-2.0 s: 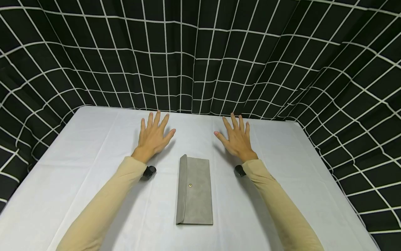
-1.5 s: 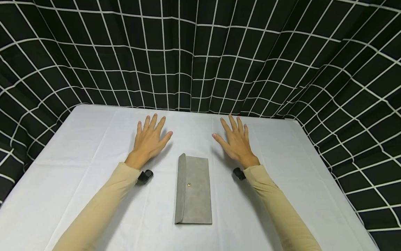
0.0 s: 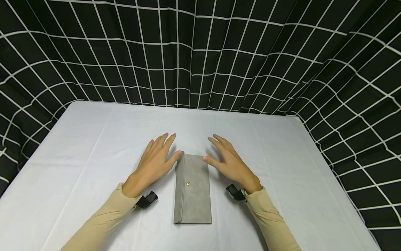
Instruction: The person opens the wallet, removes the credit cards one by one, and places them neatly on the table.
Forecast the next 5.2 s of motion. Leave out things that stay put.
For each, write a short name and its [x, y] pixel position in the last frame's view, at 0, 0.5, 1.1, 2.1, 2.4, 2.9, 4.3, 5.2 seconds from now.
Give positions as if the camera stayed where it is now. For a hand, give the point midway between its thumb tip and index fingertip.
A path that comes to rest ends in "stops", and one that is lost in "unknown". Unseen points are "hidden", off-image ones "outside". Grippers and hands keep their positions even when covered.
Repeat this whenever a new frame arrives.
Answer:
gray trifold wallet: [193, 188] [193, 188] [193, 188] [191, 187] [191, 187] [192, 187] [198, 188] [197, 179]
left hand: [181, 143] [187, 151] [188, 158] [181, 159] [180, 159] [177, 161] [172, 163] [169, 156]
right hand: [210, 148] [202, 161] [199, 164] [201, 155] [205, 154] [209, 153] [231, 158] [231, 153]

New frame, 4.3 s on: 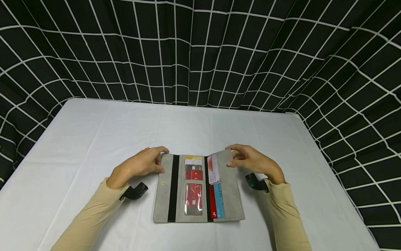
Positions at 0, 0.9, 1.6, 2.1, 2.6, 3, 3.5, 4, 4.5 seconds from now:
gray trifold wallet: [196, 187] [196, 178] stops
left hand: [170, 162] [167, 154] [167, 155] [174, 154] [185, 151] [190, 152] [188, 151] stops
right hand: [230, 156] [230, 152] [228, 159] [228, 160] [227, 164] stops

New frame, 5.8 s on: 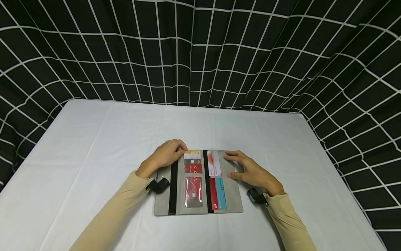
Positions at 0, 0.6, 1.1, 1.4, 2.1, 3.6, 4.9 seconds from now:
yellow card: [192, 152] [192, 152] [192, 151] [192, 151] [191, 150] [189, 146] [183, 145]
left hand: [189, 151] [189, 150] [189, 148] [190, 148] [190, 148] [188, 141] [184, 137]

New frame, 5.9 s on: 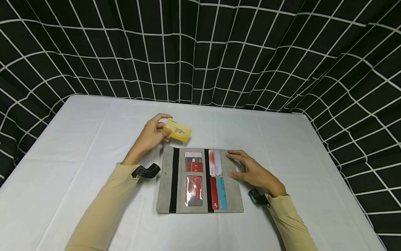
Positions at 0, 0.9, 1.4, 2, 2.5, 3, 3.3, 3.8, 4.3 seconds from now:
yellow card: [178, 131] [161, 123] [156, 123] [156, 124] [156, 125] stops
left hand: [175, 124] [160, 116] [154, 117] [150, 120] [151, 120] [155, 119] [160, 119] [170, 122] [183, 134]

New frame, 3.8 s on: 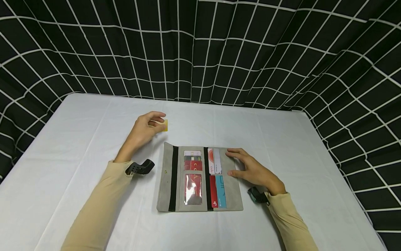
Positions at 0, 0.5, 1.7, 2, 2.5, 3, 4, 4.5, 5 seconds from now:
left hand: [169, 121] [182, 132] [190, 153] [191, 153] [190, 153] [191, 153] [191, 147] [193, 149] [192, 146]

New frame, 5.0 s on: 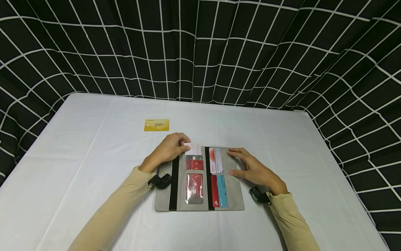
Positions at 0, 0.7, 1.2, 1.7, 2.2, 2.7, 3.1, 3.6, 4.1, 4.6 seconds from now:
pale pink floral card: [193, 149] [191, 146] [189, 144] [186, 142] [182, 139] [169, 130] [155, 127] [142, 124] [136, 123] [130, 123]
left hand: [193, 145] [192, 139] [189, 135] [187, 135] [183, 131] [166, 124] [151, 121] [139, 119] [130, 118] [123, 118]

